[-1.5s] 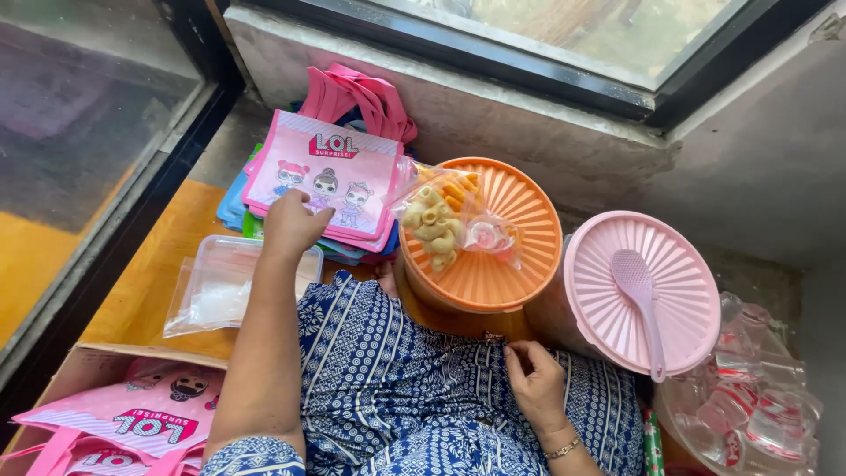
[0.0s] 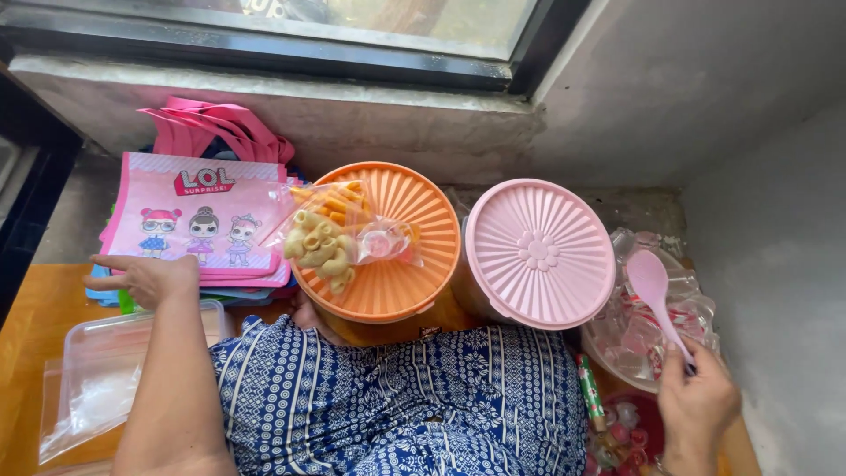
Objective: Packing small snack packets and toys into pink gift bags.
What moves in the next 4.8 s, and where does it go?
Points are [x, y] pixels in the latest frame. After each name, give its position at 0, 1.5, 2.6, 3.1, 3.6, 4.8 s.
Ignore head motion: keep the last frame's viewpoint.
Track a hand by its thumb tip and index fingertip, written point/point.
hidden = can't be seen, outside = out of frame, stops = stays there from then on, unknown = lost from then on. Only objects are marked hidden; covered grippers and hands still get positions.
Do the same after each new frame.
pink plastic rice paddle: [658, 303] [626, 386] stops
feather duster with green floral handle: [591, 393] [590, 369] hidden hidden hidden [555, 308]
pink LOL Surprise gift bag: [198, 216] [204, 213] [191, 223] [203, 224] [143, 226] [524, 253]
left hand: [185, 261]/[91, 263] [157, 266]/[123, 266] [119, 237]/[102, 246] [123, 229]/[101, 236] [102, 232]/[91, 223] [481, 303]/[474, 273]
right hand: [675, 351]/[683, 340] [583, 367]/[591, 375] unknown

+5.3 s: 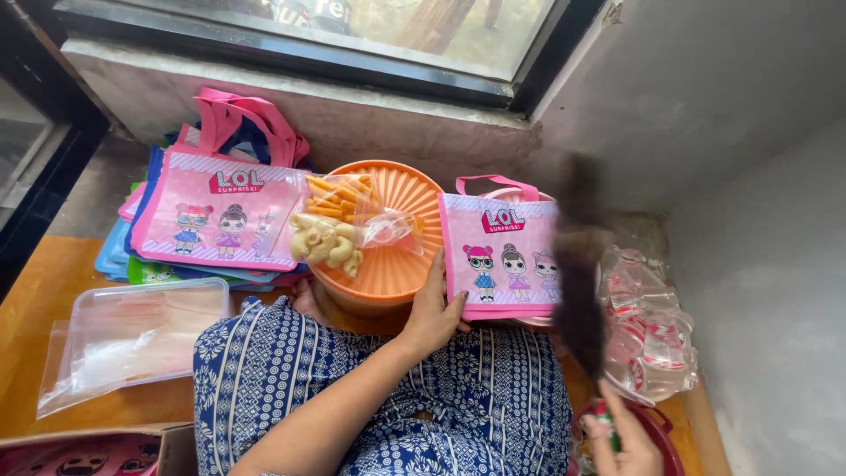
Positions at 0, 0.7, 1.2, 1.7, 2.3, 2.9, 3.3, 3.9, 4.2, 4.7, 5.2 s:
feather duster with green floral handle: [582, 304] [572, 295] [584, 310] [735, 382] [612, 361] [651, 356] [628, 353] [649, 335] [583, 317] [565, 310] [629, 332]
pink LOL Surprise gift bag: [505, 254] [508, 256] [509, 258] [517, 259] [510, 260] [514, 265] [509, 272] [524, 276] [518, 276] [516, 275] [535, 268]
left hand: [464, 298]/[441, 247] [461, 304]/[448, 254] [468, 315]/[454, 285] [479, 310]/[486, 282] [479, 255]/[483, 249] [483, 272]/[487, 266] [501, 324]/[509, 314] [487, 337]/[498, 320] [494, 332]/[484, 323] [470, 323]/[435, 314] [507, 291]/[507, 269]
right hand: [591, 428]/[606, 389] [589, 402]/[599, 369] [591, 424]/[604, 388] [633, 455]/[628, 440] [647, 441]/[653, 422] [654, 419]/[660, 404] [649, 427]/[655, 404] [653, 406]/[661, 377] [616, 381]/[614, 350] [598, 372]/[592, 342] [634, 406]/[640, 382]

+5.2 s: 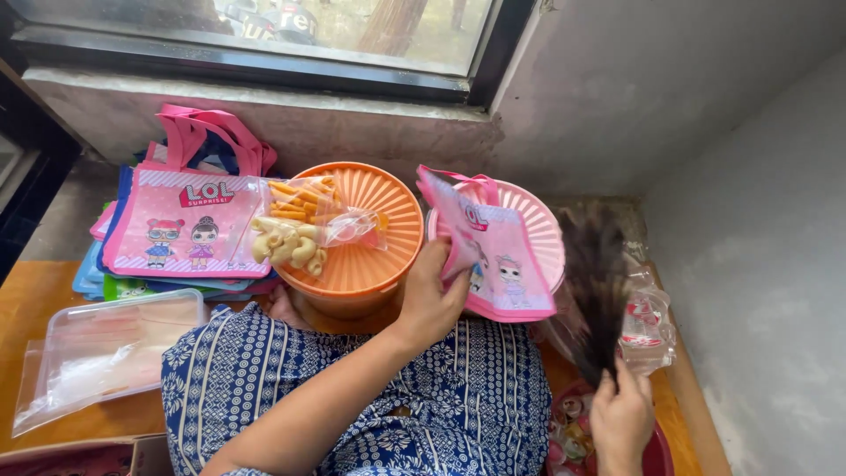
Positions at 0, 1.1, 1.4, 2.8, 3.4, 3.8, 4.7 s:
feather duster with green floral handle: [599, 311] [582, 285] [499, 291] [562, 267] [580, 327] [659, 341] [561, 311]
left hand: [467, 275]/[466, 255] [464, 334]/[487, 305] [461, 332]/[475, 310] [476, 307]/[481, 285] [474, 260]/[471, 268] [464, 259]/[469, 253] [481, 305]/[485, 298]
right hand: [607, 382]/[612, 358] [598, 348]/[598, 318] [545, 344]/[531, 314] [579, 332]/[577, 298] [622, 410]/[622, 388] [661, 403]/[670, 386] [605, 398]/[607, 366]

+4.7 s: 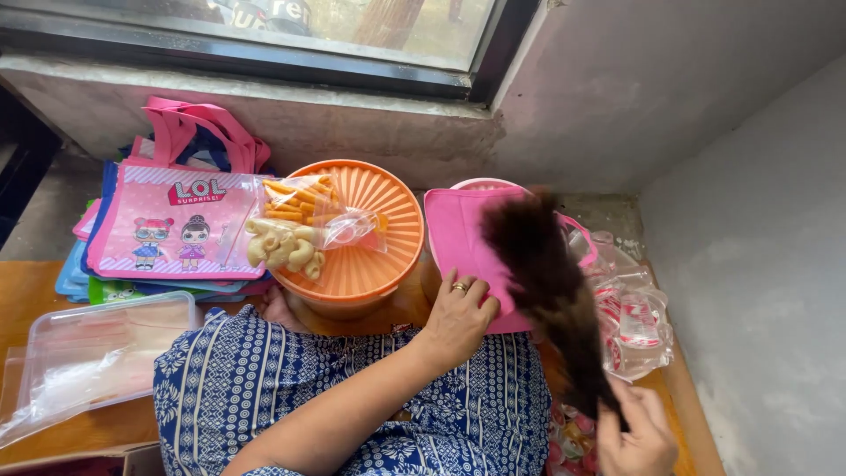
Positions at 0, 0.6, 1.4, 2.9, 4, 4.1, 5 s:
feather duster with green floral handle: [566, 317] [511, 305] [537, 279] [593, 287] [627, 291] [613, 285] [727, 317]
pink LOL Surprise gift bag: [482, 258] [504, 253] [489, 267] [512, 282] [505, 287] [507, 288] [563, 258]
left hand: [484, 311]/[488, 304] [474, 319]/[489, 305] [445, 210]/[442, 196] [487, 262]/[484, 253] [489, 288]/[473, 263] [485, 283]/[475, 261] [533, 221]/[515, 236]
right hand: [609, 407]/[612, 375] [577, 359]/[562, 325] [567, 348]/[566, 322] [631, 349]/[632, 326] [646, 348]/[646, 322] [635, 360]/[632, 328] [715, 411]/[727, 389]

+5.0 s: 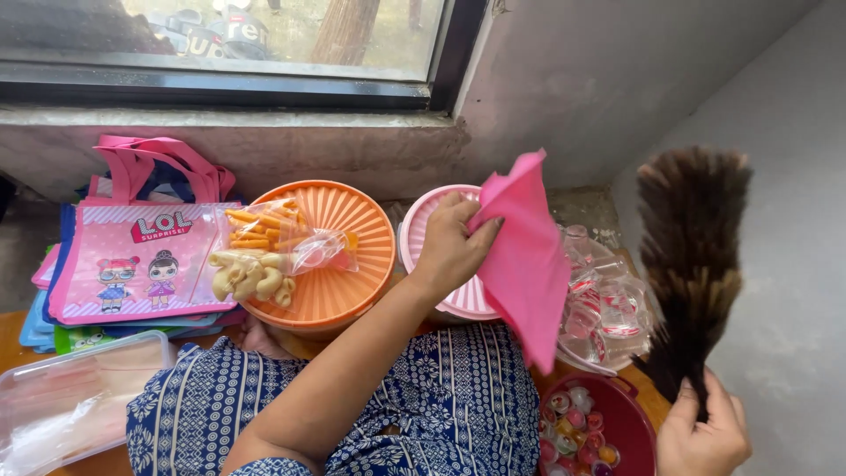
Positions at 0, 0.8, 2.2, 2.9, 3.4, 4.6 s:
feather duster with green floral handle: [690, 297] [606, 298] [539, 292] [634, 307] [541, 300] [495, 265]
pink LOL Surprise gift bag: [525, 258] [470, 265] [459, 264] [484, 148] [440, 260] [430, 267]
left hand: [492, 224]/[476, 241] [422, 291]/[415, 288] [423, 313]/[415, 303] [492, 224]/[493, 207] [444, 337]/[459, 316] [420, 344]/[443, 310]
right hand: [687, 389]/[697, 367] [612, 354]/[615, 327] [570, 359]/[565, 329] [648, 384]/[657, 363] [577, 387]/[577, 351] [546, 329]/[534, 298]

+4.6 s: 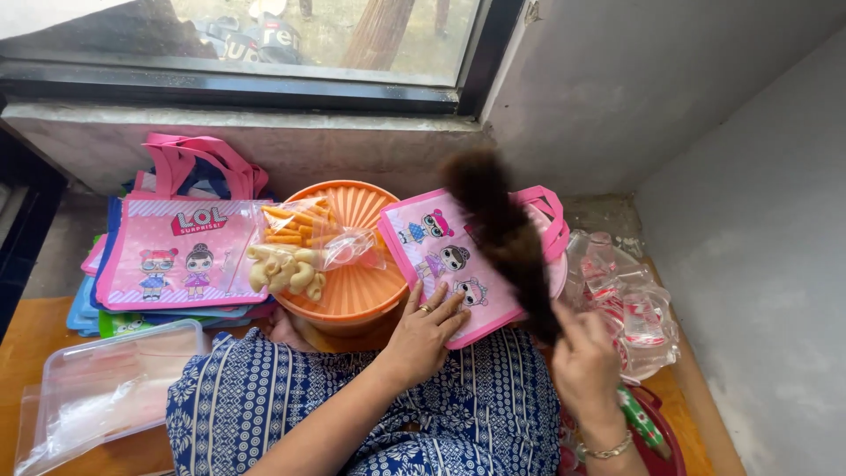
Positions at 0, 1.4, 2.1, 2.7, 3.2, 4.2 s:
feather duster with green floral handle: [518, 267] [553, 263] [620, 283] [592, 312] [636, 282] [538, 191]
pink LOL Surprise gift bag: [453, 267] [458, 263] [450, 245] [436, 243] [462, 230] [459, 246]
left hand: [442, 342]/[466, 310] [439, 342]/[462, 309] [416, 304]/[427, 264] [514, 277]/[493, 256] [494, 254]/[491, 259] [486, 272]/[486, 261]
right hand: [568, 332]/[556, 301] [571, 309]/[569, 287] [618, 342]/[616, 339] [555, 411]/[564, 382] [587, 400]/[602, 374] [505, 281]/[521, 268]

